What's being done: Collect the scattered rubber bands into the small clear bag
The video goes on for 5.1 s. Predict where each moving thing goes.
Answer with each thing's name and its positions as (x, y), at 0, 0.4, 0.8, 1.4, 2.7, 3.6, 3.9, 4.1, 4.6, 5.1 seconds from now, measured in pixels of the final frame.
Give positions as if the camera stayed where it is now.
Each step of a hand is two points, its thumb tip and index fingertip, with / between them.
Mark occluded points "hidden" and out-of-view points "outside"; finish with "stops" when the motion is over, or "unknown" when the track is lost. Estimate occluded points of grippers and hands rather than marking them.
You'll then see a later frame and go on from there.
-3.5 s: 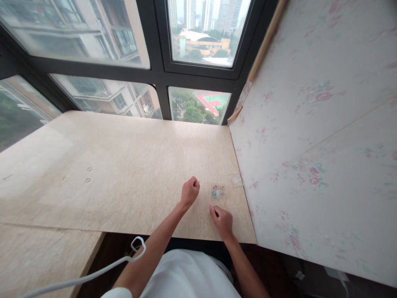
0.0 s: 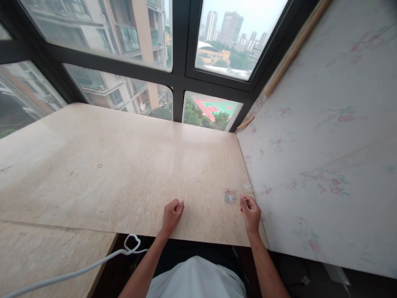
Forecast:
small dark rubber band: (100, 166) (100, 166) (100, 166) hidden (126, 167) (231, 185) hidden hidden hidden hidden
right hand: (241, 197)/(239, 196) (236, 198)/(234, 194) (215, 211)/(212, 208) (215, 211)/(214, 207) (215, 210)/(212, 207) (217, 208)/(212, 205) (218, 207)/(214, 209) (218, 208)/(213, 205) (238, 200)/(233, 197) (242, 192)/(244, 176)

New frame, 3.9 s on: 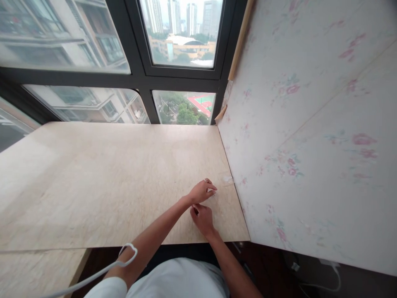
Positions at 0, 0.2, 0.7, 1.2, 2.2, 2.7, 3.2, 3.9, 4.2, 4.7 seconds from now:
clear lid with white label: (227, 178) (227, 178) (227, 178) (225, 176) (212, 177) (203, 198) (206, 201) (210, 190) stops
left hand: (214, 191)/(217, 191) (204, 186)/(208, 185) (182, 194)/(184, 194) (180, 199)/(183, 198) (179, 199)/(182, 199) (193, 214)/(187, 185) (198, 215)/(199, 191) (208, 198)/(209, 180) (207, 198)/(209, 181) (207, 199)/(207, 182)
right hand: (193, 207)/(191, 209) (193, 207)/(189, 204) (210, 197)/(207, 194) (223, 186)/(224, 169) (212, 184)/(214, 166) (216, 189)/(194, 191) (218, 192)/(196, 202) (216, 196)/(216, 180) (214, 197)/(216, 179) (213, 197)/(213, 181)

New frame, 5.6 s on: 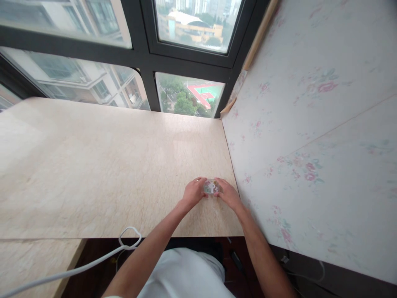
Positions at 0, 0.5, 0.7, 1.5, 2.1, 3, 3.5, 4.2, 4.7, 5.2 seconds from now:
small clear plastic box: (211, 189) (210, 189) (210, 189) (224, 178) (216, 185) (213, 187) stops
clear lid with white label: (211, 186) (210, 187) (211, 188) (224, 177) (216, 184) (213, 186) stops
bunch of colorful rubber bands: (210, 189) (209, 189) (210, 189) (224, 177) (215, 185) stops
left hand: (206, 194)/(208, 181) (201, 199)/(202, 183) (193, 203)/(195, 189) (185, 205)/(190, 202) (185, 205)/(190, 203) (149, 207)/(155, 204) (148, 208)/(153, 206) (150, 206)/(154, 204) stops
right hand: (216, 192)/(212, 178) (213, 195)/(214, 178) (211, 194)/(214, 177) (222, 177)/(228, 174) (217, 189)/(215, 177) (165, 208)/(171, 220) (164, 207)/(172, 220) (165, 207)/(173, 218) (166, 207)/(171, 219) (206, 189)/(214, 174)

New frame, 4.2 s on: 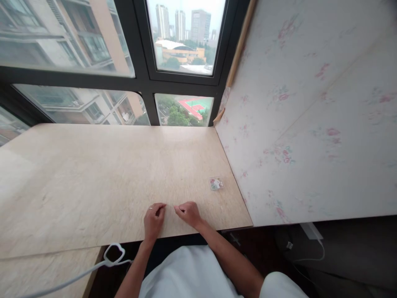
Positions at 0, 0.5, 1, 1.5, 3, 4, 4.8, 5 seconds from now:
small clear plastic box: (216, 185) (216, 185) (215, 184) (215, 184) (160, 197) (151, 202) (158, 201) (158, 201)
clear lid with white label: (216, 183) (216, 183) (215, 182) (215, 183) (159, 195) (150, 201) (159, 199) (160, 198)
bunch of colorful rubber bands: (216, 185) (216, 185) (215, 184) (215, 185) (165, 196) (158, 201) (165, 200) (165, 200)
left hand: (162, 208)/(165, 206) (162, 208)/(166, 207) (163, 207)/(165, 206) (163, 206)/(165, 205) (163, 202)/(155, 191) (148, 204)/(149, 192) (155, 202)/(156, 191) (153, 202)/(157, 191)
right hand: (176, 207)/(184, 216) (177, 206)/(182, 218) (210, 187)/(215, 174) (210, 189)/(219, 174) (164, 201)/(161, 202) (152, 205)/(156, 206) unknown

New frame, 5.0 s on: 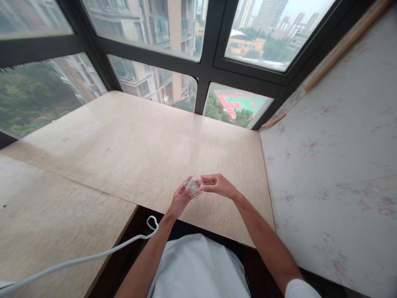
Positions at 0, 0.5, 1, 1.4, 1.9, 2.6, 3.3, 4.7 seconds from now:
small clear plastic box: (194, 188) (170, 180) (131, 157) (129, 153) (158, 150) (248, 198) stops
clear lid with white label: (196, 185) (237, 193) (252, 204) (251, 203) (255, 202) (259, 179) (260, 180) (254, 182)
bunch of colorful rubber bands: (194, 188) (172, 180) (134, 157) (146, 159) (136, 157) (136, 157) (136, 157) (149, 161)
left hand: (188, 187)/(192, 177) (161, 176)/(171, 170) (125, 150)/(131, 150) (139, 152)/(132, 148) (158, 148)/(158, 142) (244, 205)/(246, 189) (243, 202)/(247, 185) (154, 155)/(152, 156)
right hand: (202, 189)/(198, 179) (231, 192)/(235, 185) (246, 207)/(254, 197) (246, 208)/(253, 197) (252, 202)/(257, 196) (256, 179)/(263, 172) (270, 183)/(269, 177) (221, 202)/(216, 201)

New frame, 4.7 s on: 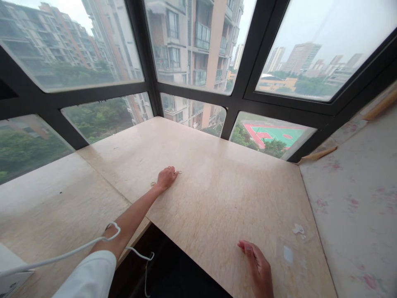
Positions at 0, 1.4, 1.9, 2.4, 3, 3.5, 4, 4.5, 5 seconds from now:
bunch of colorful rubber bands: (172, 176) (177, 171) (177, 171) (177, 171) (177, 171) (177, 171) (177, 171) (177, 171) (182, 171)
left hand: (178, 171)/(175, 172) (164, 157)/(159, 153) (159, 153)/(154, 153) (158, 157)/(156, 155) (171, 184)/(169, 179) (170, 175)/(172, 175) (197, 169)/(196, 168) (187, 167)/(189, 164) (188, 171)/(187, 167)

